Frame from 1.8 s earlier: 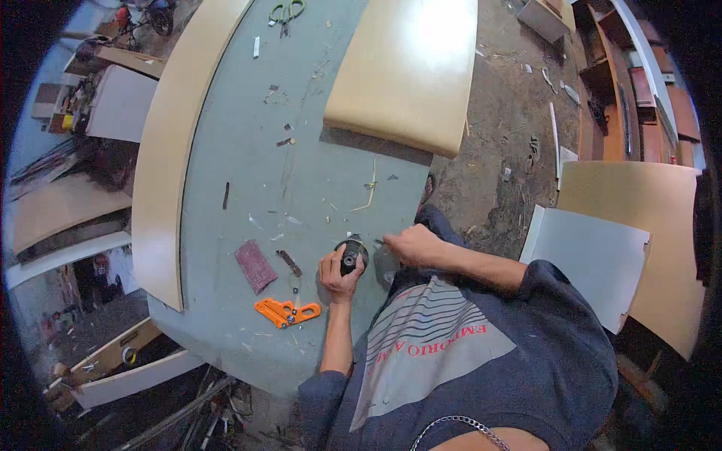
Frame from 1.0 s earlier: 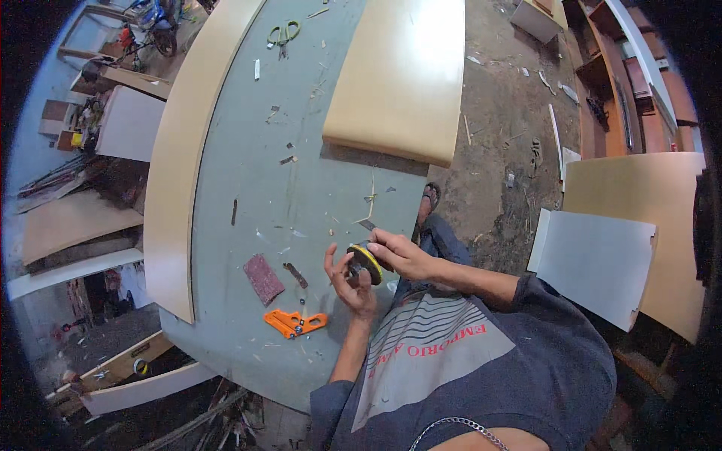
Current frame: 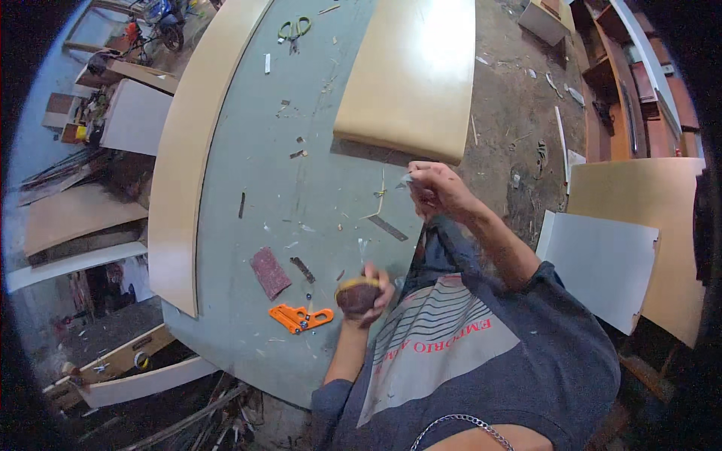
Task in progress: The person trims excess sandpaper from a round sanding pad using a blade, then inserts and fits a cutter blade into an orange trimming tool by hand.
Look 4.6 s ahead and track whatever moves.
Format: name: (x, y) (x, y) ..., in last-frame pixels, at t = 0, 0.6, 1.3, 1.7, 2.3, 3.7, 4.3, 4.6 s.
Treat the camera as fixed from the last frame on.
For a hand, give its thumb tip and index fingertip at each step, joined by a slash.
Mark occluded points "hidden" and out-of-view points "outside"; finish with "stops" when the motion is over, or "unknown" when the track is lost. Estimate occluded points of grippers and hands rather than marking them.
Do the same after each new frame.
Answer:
round black and yellow sanding pad: (359, 295) (357, 260) (360, 266) stops
flat metal cutter blade: (387, 228) (388, 227) (378, 243) (372, 258) (371, 257) (380, 259) (370, 255) (370, 255)
small blue-grey sandpaper offcut: (406, 180) (376, 186) stops
left hand: (339, 283)/(370, 270) (360, 258)/(336, 249) (369, 265)/(346, 255) (367, 267)/(350, 261) (366, 267)/(354, 263) (367, 265)/(355, 267) (365, 265)/(356, 266) (370, 263)/(356, 265)
right hand: (412, 176)/(415, 185) (391, 238)/(391, 221) (393, 255)/(388, 241) (387, 267)/(381, 256) (385, 268)/(377, 256) (398, 273)/(394, 261) (385, 268)/(382, 256) (382, 270)/(380, 259)

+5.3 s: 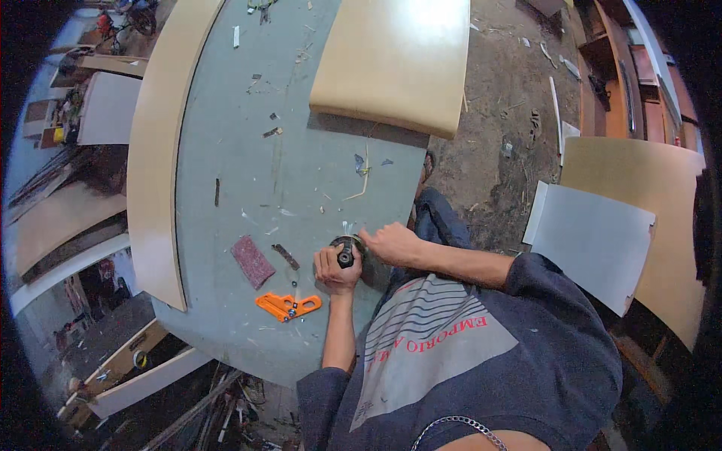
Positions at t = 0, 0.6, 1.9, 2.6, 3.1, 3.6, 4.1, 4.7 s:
round black and yellow sanding pad: (346, 253) (344, 251) (351, 256) (346, 269) (349, 266) (344, 269) (342, 255) (349, 237)
flat metal cutter blade: (358, 237) hidden (377, 209) (377, 209) (372, 208) (369, 216) (368, 219) (382, 205)
left hand: (352, 248)/(342, 248) (354, 246)/(340, 249) (351, 258)/(336, 255) (319, 267)/(344, 243) (322, 269)/(336, 238) (314, 271)/(335, 240) (323, 257)/(334, 238) (371, 243)/(347, 227)
right hand: (378, 249)/(368, 234) (367, 250)/(365, 239) (365, 246)/(366, 243) (385, 181)/(388, 158) (382, 214)/(386, 195) (387, 218)/(384, 204) (384, 227)/(377, 213) (389, 218)/(386, 202)

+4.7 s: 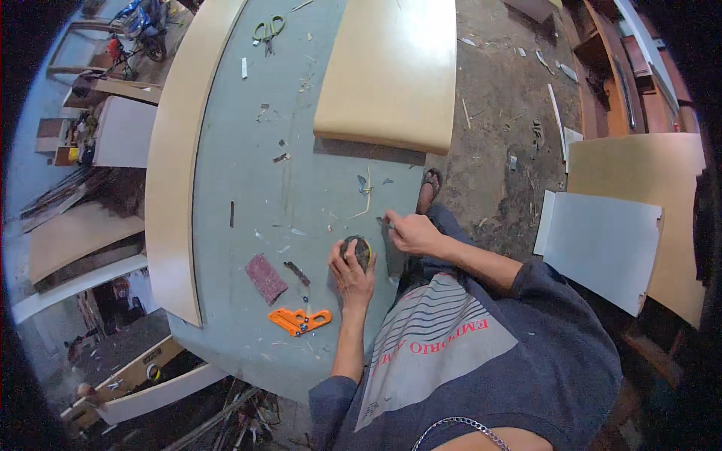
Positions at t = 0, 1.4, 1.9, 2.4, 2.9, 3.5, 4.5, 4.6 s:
flat metal cutter blade: (385, 221) (374, 248) hidden hidden hidden hidden hidden hidden
right hand: (393, 233)/(390, 219) (387, 263)/(385, 250) (384, 255)/(378, 241) (381, 257)/(379, 244) (382, 263)/(378, 248) (382, 252)/(379, 240) stops

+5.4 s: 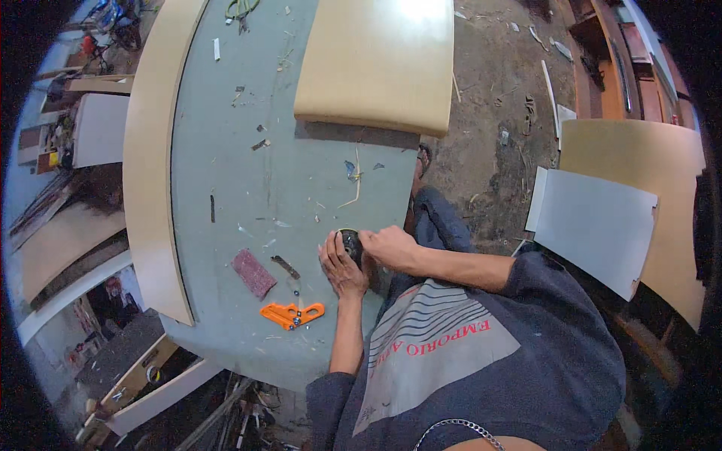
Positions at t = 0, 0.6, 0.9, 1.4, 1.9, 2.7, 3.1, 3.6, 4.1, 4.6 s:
round black and yellow sanding pad: (349, 247) (340, 253) (356, 268) (360, 270) (335, 264) (368, 282) (370, 288) (362, 261) (343, 257) (354, 279)
flat metal cutter blade: hidden (366, 206) (375, 219) (375, 219) (375, 219) (375, 219) (375, 219) (369, 211) (361, 221) (362, 228)
left hand: (367, 251)/(338, 234) (366, 260)/(325, 243) (387, 282)/(336, 256) (392, 274)/(346, 256) (307, 276)/(331, 240) (307, 287)/(373, 253) (311, 289)/(372, 259) (338, 274)/(352, 241) (348, 274)/(325, 246) (318, 295)/(347, 249)
right hand: (372, 251)/(371, 238) (365, 213)/(375, 201) (361, 256)/(366, 251) (369, 250)/(376, 247) (398, 192)/(410, 200) (402, 204)/(400, 186) (397, 276)/(388, 260) (374, 217)/(378, 200) (374, 222)/(371, 210) (376, 234)/(373, 226)

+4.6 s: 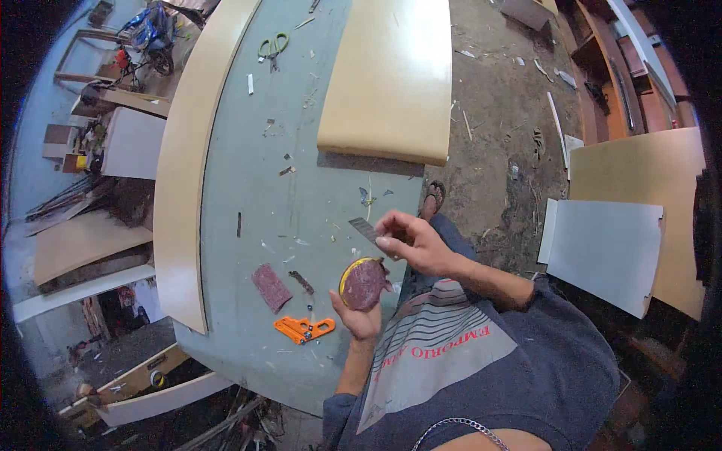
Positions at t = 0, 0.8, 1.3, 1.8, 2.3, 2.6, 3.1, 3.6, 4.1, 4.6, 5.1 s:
round black and yellow sanding pad: (362, 284) (398, 328) (406, 338) (412, 348) (412, 345) (419, 348) (407, 345) (402, 345) (382, 335) stops
flat metal cutter blade: (369, 233) (400, 307) (414, 324) (417, 293) (418, 328) (408, 321) (416, 329) (402, 298) (393, 318) (388, 309) (394, 319)
left hand: (328, 294)/(358, 259) (365, 326)/(383, 294) (387, 339)/(396, 309) (385, 348)/(401, 323) (376, 333)/(400, 323) (385, 330)/(399, 327) (371, 332)/(393, 324) (379, 339)/(390, 323) (382, 330)/(376, 312) stops
right hand: (381, 241)/(380, 236) (419, 301)/(407, 292) (431, 313)/(423, 312) (434, 288)/(424, 283) (437, 322)/(429, 316) (431, 311)/(422, 308) (435, 321)/(424, 315) (423, 287)/(415, 284) (418, 313)/(406, 304) (415, 305)/(402, 296) (417, 312)/(406, 306)

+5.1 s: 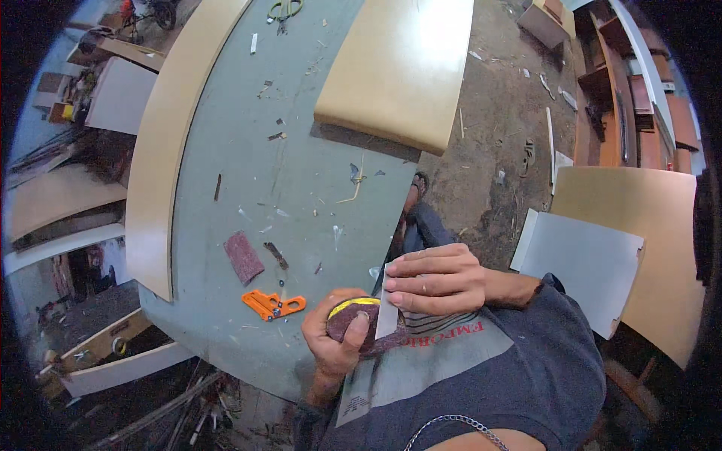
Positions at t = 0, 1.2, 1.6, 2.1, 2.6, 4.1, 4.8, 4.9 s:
flat metal cutter blade: (388, 307) (386, 297) (384, 301) (384, 293) (388, 308) (394, 306) (388, 263) (397, 288)
left hand: (364, 315)/(361, 299) (376, 324)/(365, 295) (376, 323)/(363, 293) (374, 327)/(364, 299) (367, 324)/(361, 301) (374, 323)/(367, 300) (377, 336)/(373, 310) (373, 333)/(370, 307)
right hand: (409, 301)/(399, 293) (403, 280)/(394, 275) (407, 298)/(397, 289) (404, 290)/(395, 282) (407, 301)/(398, 292) (409, 295)/(402, 290) (404, 264)/(396, 256) (408, 274)/(400, 272)

